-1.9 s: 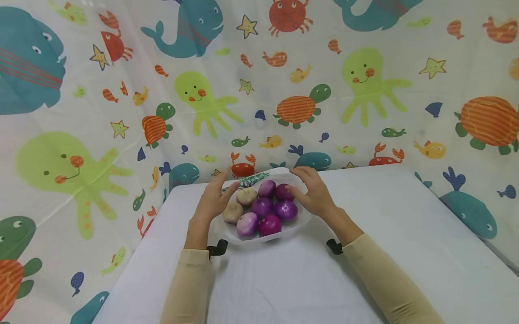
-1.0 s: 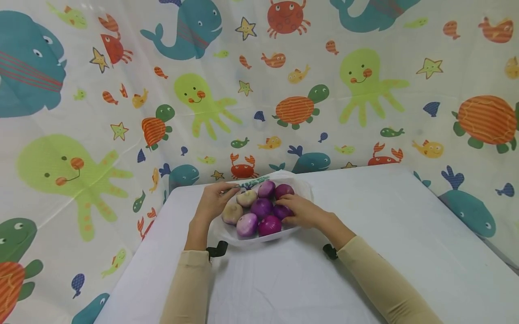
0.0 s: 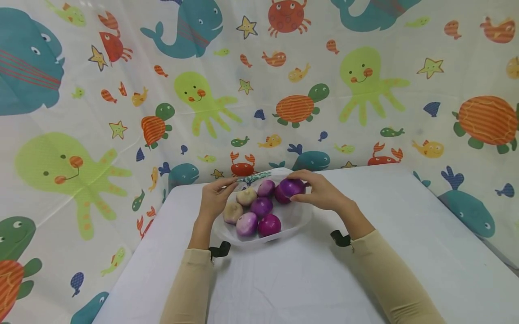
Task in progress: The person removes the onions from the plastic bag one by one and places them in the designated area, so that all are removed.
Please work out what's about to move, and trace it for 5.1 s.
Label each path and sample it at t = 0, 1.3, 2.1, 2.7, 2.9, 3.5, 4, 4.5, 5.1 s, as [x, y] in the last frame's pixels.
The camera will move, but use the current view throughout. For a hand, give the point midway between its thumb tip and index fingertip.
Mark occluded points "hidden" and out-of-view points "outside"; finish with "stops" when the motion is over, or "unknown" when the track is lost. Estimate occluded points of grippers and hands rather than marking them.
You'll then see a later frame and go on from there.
purple peeled onion: [292, 188] [338, 168] [376, 169] [388, 177] [389, 178] [392, 186] stops
right hand: [285, 190] [331, 168] [372, 165] [386, 174] [386, 175] [388, 178] [365, 156] [323, 152] [288, 167]

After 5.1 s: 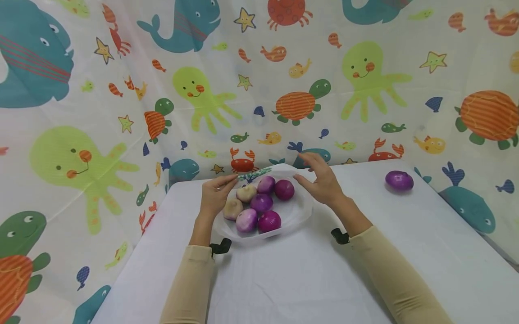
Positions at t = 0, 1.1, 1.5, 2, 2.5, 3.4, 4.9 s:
magenta peeled onion: [269, 221] [269, 221] [269, 222] [269, 223] [269, 224] [277, 194] [320, 165]
right hand: [292, 166] [259, 211] [257, 222] [258, 226] [259, 227] [270, 196] [313, 166]

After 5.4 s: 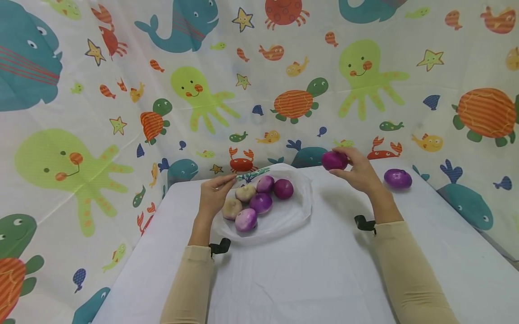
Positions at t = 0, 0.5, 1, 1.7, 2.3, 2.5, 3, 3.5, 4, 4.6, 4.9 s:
magenta peeled onion: [334, 160] [351, 163] [363, 166] [370, 172] [371, 175] stops
right hand: [328, 161] [346, 163] [356, 164] [365, 170] [366, 174] [365, 177] [365, 178] [361, 169] [313, 164] [286, 177] [277, 188]

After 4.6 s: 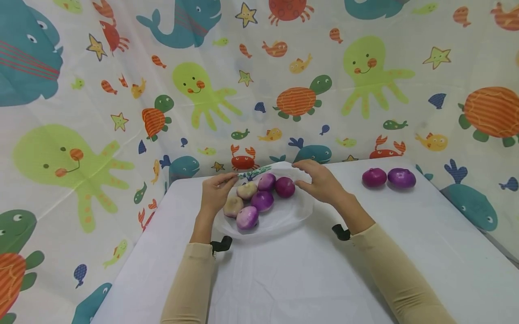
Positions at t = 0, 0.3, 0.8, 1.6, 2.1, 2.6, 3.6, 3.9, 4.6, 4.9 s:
dark magenta peeled onion: [285, 187] [285, 187] [283, 188] [282, 189] [280, 191] [279, 192] [277, 194] [276, 190] [303, 168] [313, 164]
right hand: [288, 176] [279, 187] [271, 193] [273, 191] [272, 193] [273, 193] [269, 194] [268, 192] [295, 168] [306, 164]

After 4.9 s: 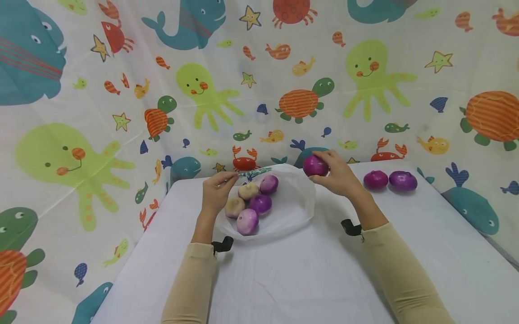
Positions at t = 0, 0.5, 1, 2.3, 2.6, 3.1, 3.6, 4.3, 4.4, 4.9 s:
dark magenta peeled onion: [315, 166] [327, 167] [339, 170] [350, 179] stops
right hand: [308, 165] [320, 167] [331, 169] [344, 178] [345, 178] [348, 177] [339, 168] [313, 163] [307, 165] [277, 189]

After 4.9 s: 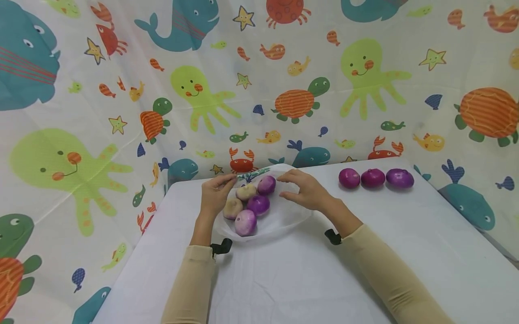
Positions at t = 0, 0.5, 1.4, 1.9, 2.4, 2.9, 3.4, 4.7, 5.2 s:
violet peeled onion: [258, 204] [258, 204] [257, 204] [257, 205] [260, 207] [268, 196] [268, 190] [280, 171] [299, 160]
right hand: [274, 189] [265, 197] [253, 201] [250, 206] [252, 209] [259, 197] [258, 193] [272, 173] [291, 161]

